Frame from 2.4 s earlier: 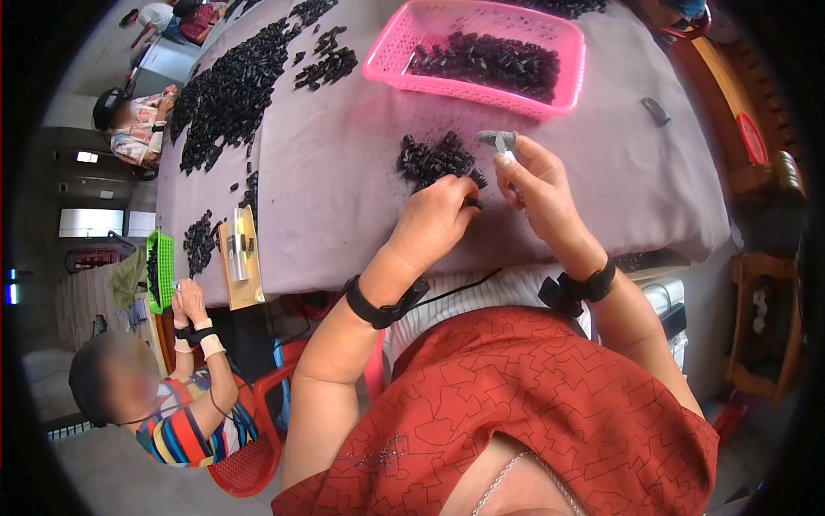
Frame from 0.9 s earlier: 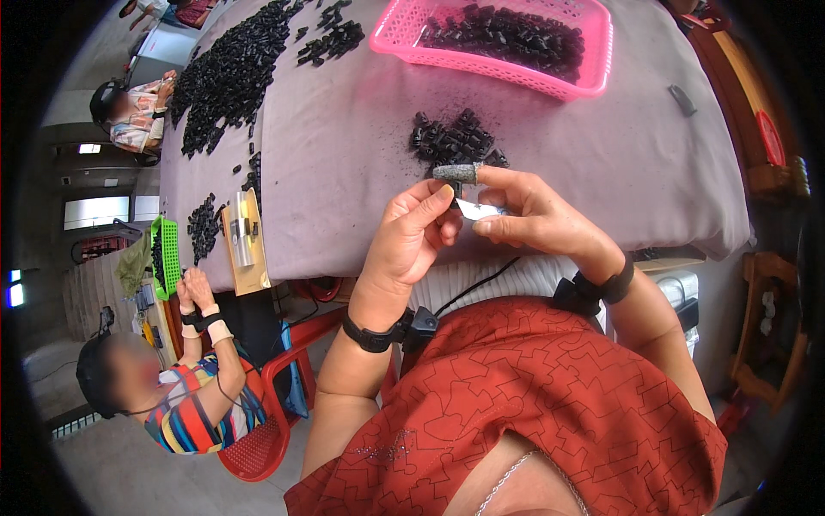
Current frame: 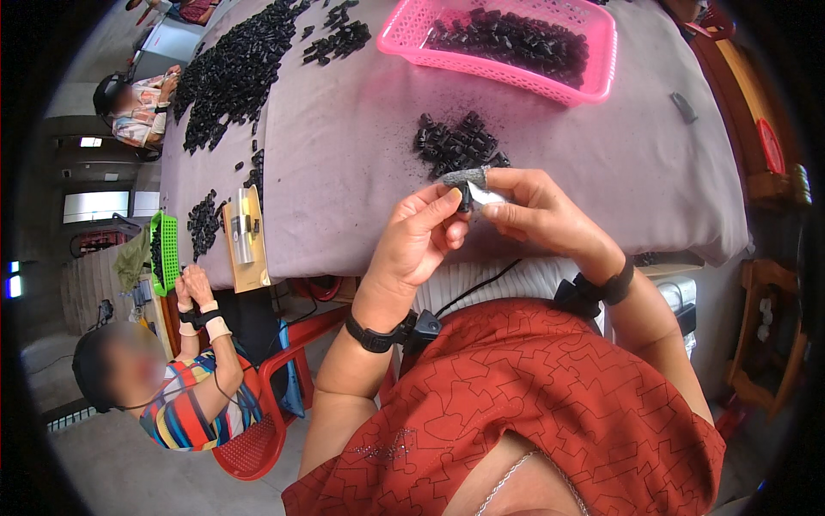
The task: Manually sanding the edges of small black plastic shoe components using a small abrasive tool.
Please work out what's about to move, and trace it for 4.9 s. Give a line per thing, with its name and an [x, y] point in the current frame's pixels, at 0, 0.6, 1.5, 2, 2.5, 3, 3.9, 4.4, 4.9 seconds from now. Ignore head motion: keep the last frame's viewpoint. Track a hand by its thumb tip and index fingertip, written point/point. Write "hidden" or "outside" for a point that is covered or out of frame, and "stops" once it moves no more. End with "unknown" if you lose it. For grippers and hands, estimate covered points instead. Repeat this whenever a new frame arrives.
small metal blade tool: [486, 196] [483, 206] [490, 188] [485, 197] [481, 206] [479, 208] [522, 141] [512, 148] [511, 145]
small black plastic shoe part: [464, 197] [461, 201] [449, 198] [444, 193] [459, 201] [457, 205] hidden hidden hidden
left hand: [451, 193]/[461, 194] [447, 191]/[459, 192] [437, 190]/[448, 181] [429, 187]/[441, 171] [447, 189]/[456, 175] [447, 191]/[456, 175] [463, 89]/[468, 77] [471, 181]/[471, 161] [472, 180]/[476, 163]
right hand: [485, 214]/[463, 195] [483, 220]/[461, 194] [488, 199]/[466, 183] [483, 207]/[460, 176] [482, 220]/[454, 184] [479, 221]/[453, 187] [517, 148]/[502, 136] [507, 154]/[507, 160] [506, 156]/[504, 155]

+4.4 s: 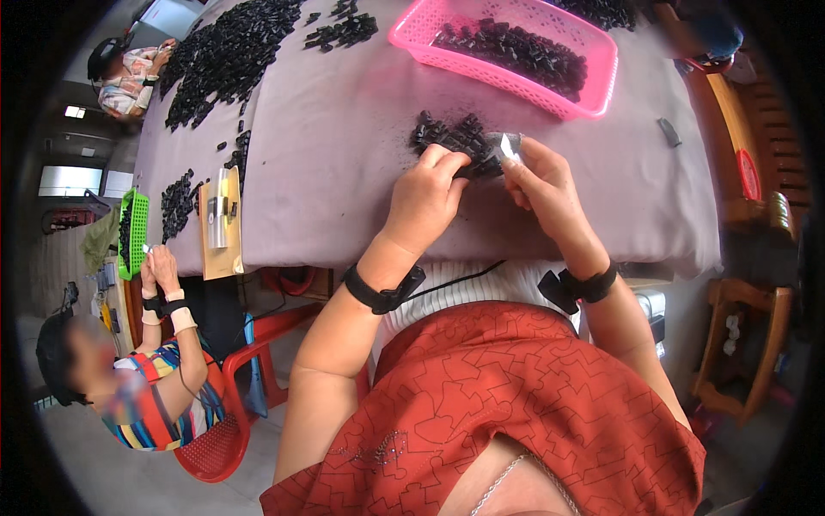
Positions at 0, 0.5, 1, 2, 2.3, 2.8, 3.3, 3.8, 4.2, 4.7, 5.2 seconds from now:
small metal blade tool: [511, 151] [508, 149] [507, 150] [455, 107] [451, 136] [455, 130] [454, 130] [458, 125] [457, 130] [448, 144] [483, 97]
small black plastic shoe part: hidden hidden hidden [417, 126] [425, 134] [429, 145] [425, 147] [399, 140] [407, 140] [425, 146] [432, 56]
left hand: [464, 181]/[466, 160] [464, 180]/[471, 163] [459, 172]/[466, 154] [403, 118]/[418, 108] [411, 121]/[420, 111] [419, 136]/[429, 123] [416, 136]/[429, 125] [388, 135]/[399, 124] [394, 132]/[405, 123] [419, 131]/[423, 120] [424, 57]/[428, 49]
right hand: [505, 157]/[503, 163] [503, 159]/[499, 158] [502, 157]/[504, 166] [452, 104]/[430, 85] [449, 141]/[424, 115] [453, 133]/[431, 131] [452, 133]/[428, 135] [454, 127]/[437, 129] [454, 133]/[434, 126] [450, 149]/[424, 131] [478, 96]/[466, 104]

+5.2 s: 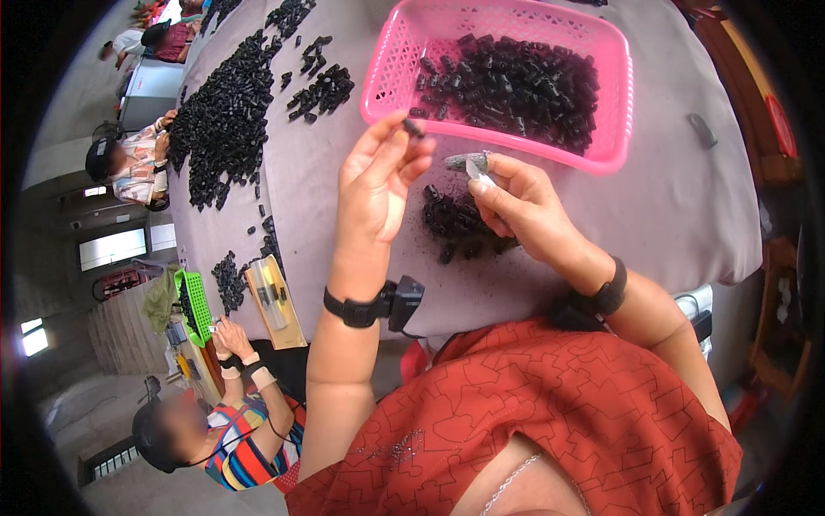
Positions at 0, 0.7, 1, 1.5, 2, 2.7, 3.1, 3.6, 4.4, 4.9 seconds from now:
small metal blade tool: [478, 177] [473, 177] [470, 185] [456, 220] [451, 241] [455, 238] [461, 207] [459, 213] [463, 204] [473, 179]
small black plastic shoe part: hidden [430, 193] [414, 194] [420, 217] [431, 225] [434, 238] [409, 224] [419, 223] hidden hidden
left hand: [403, 138]/[407, 117] [428, 198]/[431, 180] [418, 204]/[413, 187] [407, 216]/[414, 205] [417, 221]/[422, 191] [421, 231]/[431, 199] [398, 222]/[408, 202] [413, 229]/[419, 204] [391, 161]/[385, 130] [440, 200]/[439, 184]
right hand: [472, 181]/[462, 186] [468, 183]/[459, 184] [465, 192]/[458, 192] [451, 233]/[434, 203] [450, 255]/[426, 214] [453, 250]/[430, 232] [457, 219]/[439, 206] [457, 224]/[442, 219] [456, 220]/[453, 221] [469, 188]/[459, 183]

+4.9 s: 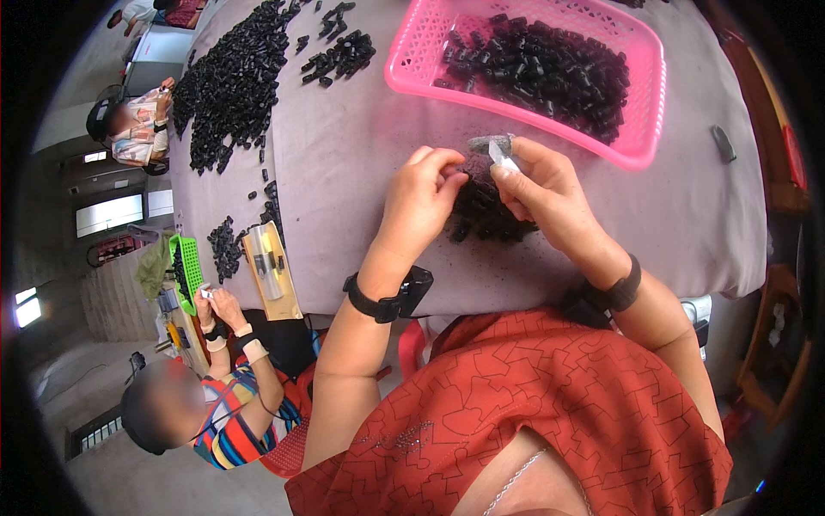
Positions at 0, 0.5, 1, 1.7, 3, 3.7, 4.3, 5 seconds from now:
small metal blade tool: [501, 159] [493, 174] [475, 219] [475, 219] [477, 224] [475, 224] [480, 205] [533, 148]
small black plastic shoe part: [462, 170] [435, 175] [450, 195] [453, 204] [455, 211] [454, 211] [454, 211] [484, 84]
left hand: [459, 177]/[459, 161] [436, 184]/[438, 165] [439, 191]/[444, 170] [441, 196]/[449, 175] [443, 206]/[455, 178] [444, 208]/[455, 179] [444, 208]/[455, 180] [469, 101]/[473, 67]
right hand: [497, 167]/[485, 161] [486, 186]/[475, 176] [473, 235]/[447, 184] [475, 235]/[449, 192] [476, 239]/[448, 206] [475, 238]/[451, 213] [476, 210]/[459, 210] [527, 151]/[513, 136]

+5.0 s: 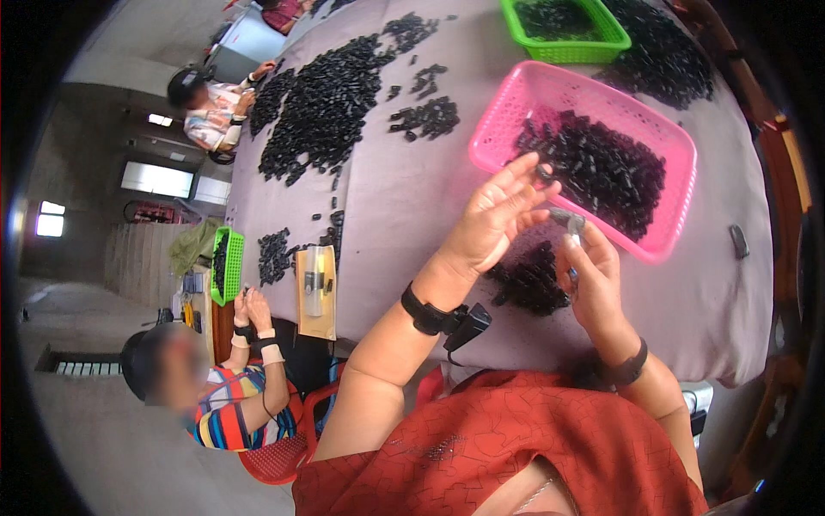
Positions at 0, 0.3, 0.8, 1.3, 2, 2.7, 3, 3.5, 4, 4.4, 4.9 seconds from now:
small metal blade tool: [572, 235] [572, 230] [559, 243] [548, 244] [514, 288] [513, 286] [513, 290] [512, 291] [512, 290] [513, 290] [519, 280]
left hand: [530, 188]/[537, 157] [537, 184]/[537, 148] [494, 249]/[497, 225] [496, 278]/[498, 259] [492, 261]/[500, 252] [486, 263]/[494, 248] [483, 264]/[493, 246] [486, 264]/[493, 247] [487, 264]/[493, 248] [487, 264]/[493, 249] [489, 270]/[501, 254]
right hand: [567, 236]/[558, 222] [565, 232]/[558, 211] [553, 244]/[541, 228] [542, 249]/[535, 244] [508, 298]/[501, 249] [510, 298]/[495, 264] [508, 303]/[494, 271] [509, 305]/[494, 274] [508, 302]/[496, 273] [511, 302]/[494, 261] [515, 288]/[500, 275]

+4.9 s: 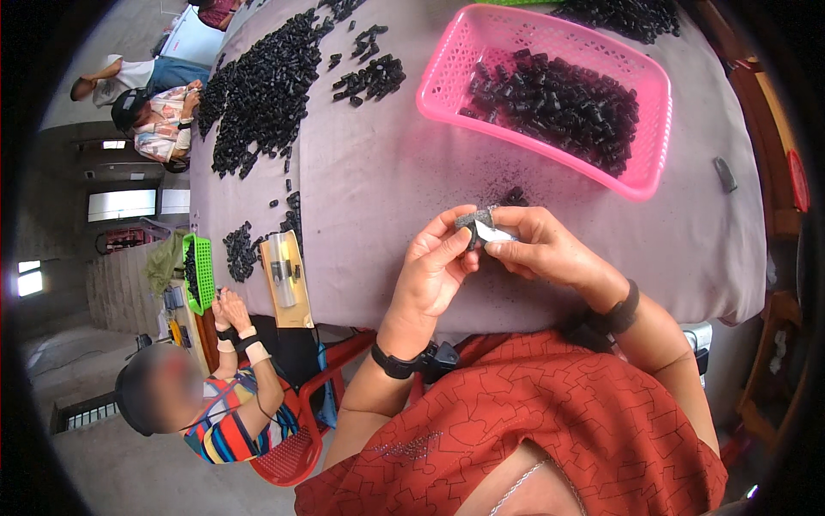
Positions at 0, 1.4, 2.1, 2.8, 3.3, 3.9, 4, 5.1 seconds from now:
small metal blade tool: [494, 235] [501, 218] [493, 244] [492, 248] [493, 236] [491, 252] [491, 252] [505, 205]
small black plastic shoe part: [473, 236] [458, 226] [466, 230] [475, 239] [474, 239] [469, 242] [469, 242] [456, 203]
left hand: [459, 229]/[470, 209] [444, 223]/[456, 209] [454, 222]/[461, 204] [461, 231]/[473, 206] [463, 232]/[473, 210] [462, 231]/[469, 211] [462, 230]/[470, 211] [447, 199]/[456, 178]
right hand: [490, 244]/[472, 232] [495, 229]/[487, 223] [490, 258]/[471, 218] [488, 260]/[467, 229] [489, 250]/[470, 234] [490, 265]/[465, 236] [489, 266]/[465, 237] [498, 212]/[491, 219]

